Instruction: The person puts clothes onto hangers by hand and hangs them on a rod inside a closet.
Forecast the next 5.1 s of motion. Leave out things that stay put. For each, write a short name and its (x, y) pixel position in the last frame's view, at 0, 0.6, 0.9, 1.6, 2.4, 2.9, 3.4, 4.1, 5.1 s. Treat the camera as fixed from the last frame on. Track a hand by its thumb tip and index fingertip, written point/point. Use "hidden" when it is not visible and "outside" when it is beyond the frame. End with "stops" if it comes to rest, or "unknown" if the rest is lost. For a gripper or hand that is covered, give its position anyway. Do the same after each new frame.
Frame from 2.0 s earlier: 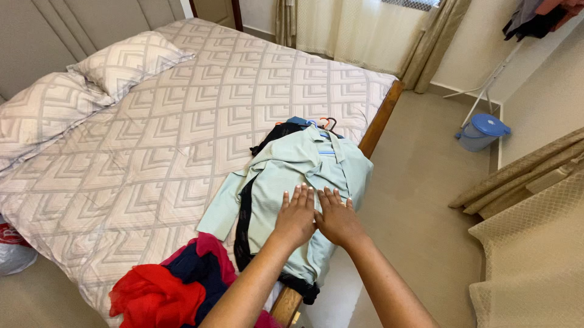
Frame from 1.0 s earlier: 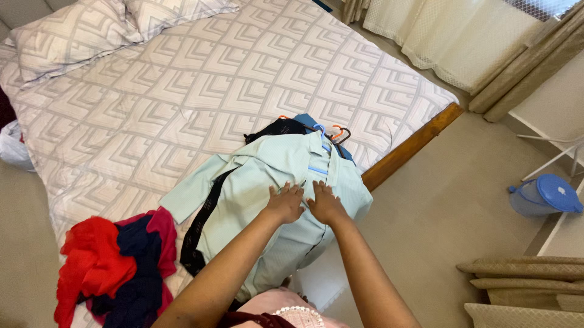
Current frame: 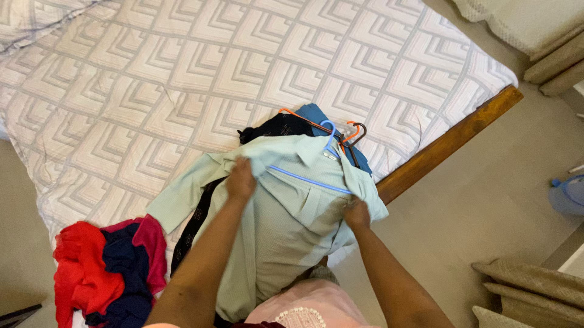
mint green button-up shirt: (278, 219) (281, 216) (280, 207) (298, 214) (326, 98) (315, 83) (312, 153) (294, 181) (276, 188)
blue plastic hanger: (319, 166) (321, 165) (335, 155) (372, 143) outside hidden outside (310, 120) (332, 120)
left hand: (248, 174)/(248, 159) (244, 148)/(244, 130) (227, 139)/(229, 123) (288, 161)/(282, 153) outside outside outside (246, 25)/(249, 14) (248, 95)/(233, 101)
right hand: (346, 203)/(349, 197) (345, 174)/(358, 174) (372, 177)/(378, 180) (362, 176)/(374, 180) outside outside outside (384, 120)/(383, 134) (403, 106)/(367, 113)

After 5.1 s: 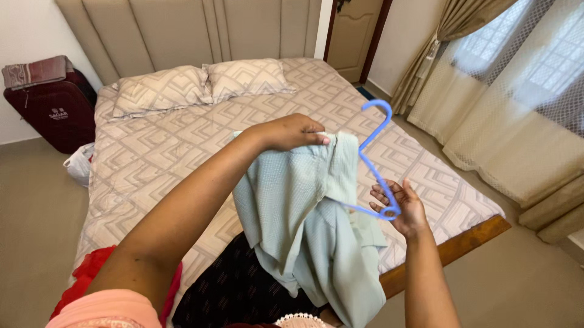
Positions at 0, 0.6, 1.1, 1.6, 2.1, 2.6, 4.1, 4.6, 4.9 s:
mint green button-up shirt: (310, 223) (312, 217) (307, 199) (303, 121) (283, 108) (314, 108) (295, 149) (295, 115) (290, 110)
blue plastic hanger: (360, 169) (326, 162) (331, 102) outside outside outside (325, 23) (314, 14) (321, 11)
left hand: (328, 141)/(314, 148) (298, 146)/(292, 145) (299, 102)/(282, 108) outside (342, 83)/(311, 49) (297, 68)/(294, 84) (276, 11)/(254, 5) (266, 2)/outside (292, 87)/(282, 48)
right hand: (400, 181)/(377, 184) (389, 143)/(391, 146) (363, 128)/(390, 112) outside outside outside outside/(347, 0) outside unknown

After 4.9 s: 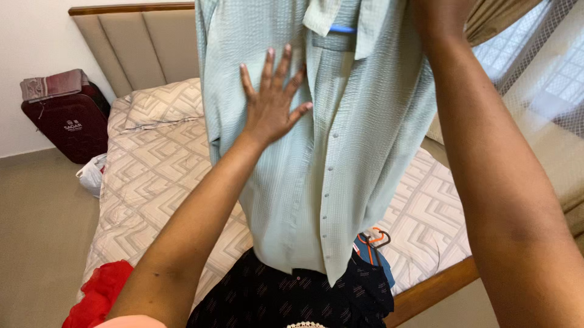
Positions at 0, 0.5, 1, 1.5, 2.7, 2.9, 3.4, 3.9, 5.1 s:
mint green button-up shirt: (310, 123) (334, 159) (319, 197) (290, 213) (281, 300) outside outside hidden hidden
blue plastic hanger: (346, 26) (359, 22) (321, 94) (296, 124) (252, 160) (106, 194) hidden hidden hidden
left hand: (313, 101)/(303, 62) (289, 86)/(283, 54) (304, 92)/(287, 81) (280, 126)/(264, 118) (217, 173)/(187, 168) (46, 208)/outside unknown

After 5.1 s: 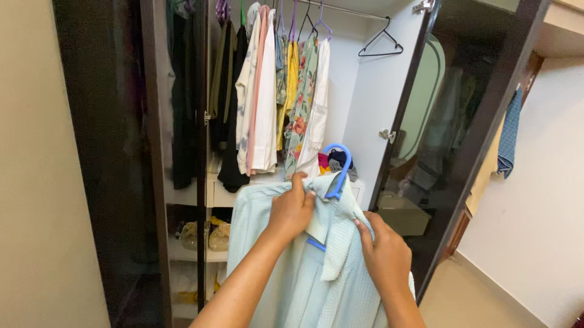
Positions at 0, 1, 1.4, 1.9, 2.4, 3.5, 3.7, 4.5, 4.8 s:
mint green button-up shirt: (315, 273) (314, 228) (318, 199) (336, 142) (347, 112) (363, 88) (362, 92) (347, 114) (342, 129)
blue plastic hanger: (330, 200) (321, 159) (335, 150) (344, 92) (344, 54) outside (340, 2) hidden hidden
left hand: (312, 195)/(304, 180) (311, 141)/(309, 147) (323, 142)/(323, 138) (332, 119)/(325, 105) (341, 84)/(338, 75) (351, 53)/(342, 40) (350, 54)/(340, 40) (335, 142)/(336, 129) (326, 170)/(325, 158)
right hand: (358, 221)/(363, 216) (363, 188)/(366, 195) (361, 178)/(368, 177) (367, 111)/(376, 112) (364, 67)/(372, 68) (360, 11)/(365, 12) (359, 15)/(365, 16) (334, 138)/(346, 132) (321, 164)/(331, 160)

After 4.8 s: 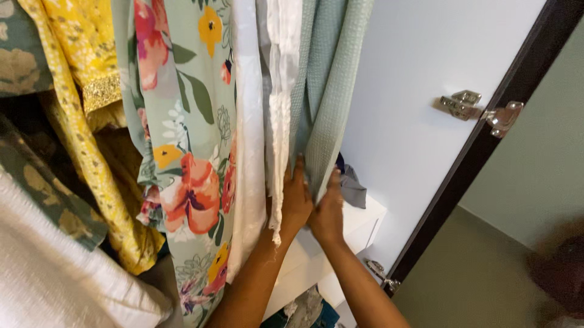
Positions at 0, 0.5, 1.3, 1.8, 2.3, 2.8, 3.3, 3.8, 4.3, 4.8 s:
mint green button-up shirt: (328, 91) (314, 136) hidden hidden hidden hidden hidden hidden hidden hidden
left hand: (313, 188)/(303, 162) (393, 271)/(378, 237) outside outside unknown
right hand: (306, 186)/(323, 167) (353, 285)/(357, 244) outside outside unknown

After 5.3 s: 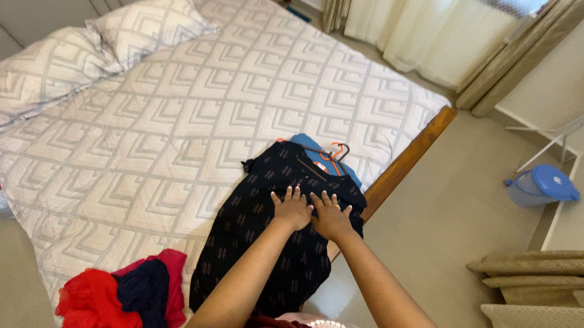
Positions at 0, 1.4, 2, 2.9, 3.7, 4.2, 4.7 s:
black patterned top: (274, 228) (278, 220) (284, 225) (283, 239) (260, 37) outside outside
dark brown hanger: (330, 159) (302, 141) (321, 151) (323, 173) outside outside outside
left hand: (311, 207)/(303, 194) (281, 156)/(253, 150) (244, 156)/(250, 158) (249, 169)/(259, 176) outside outside outside
right hand: (310, 220)/(312, 194) (314, 146)/(317, 151) (338, 148)/(347, 158) (305, 185)/(320, 183) outside outside outside

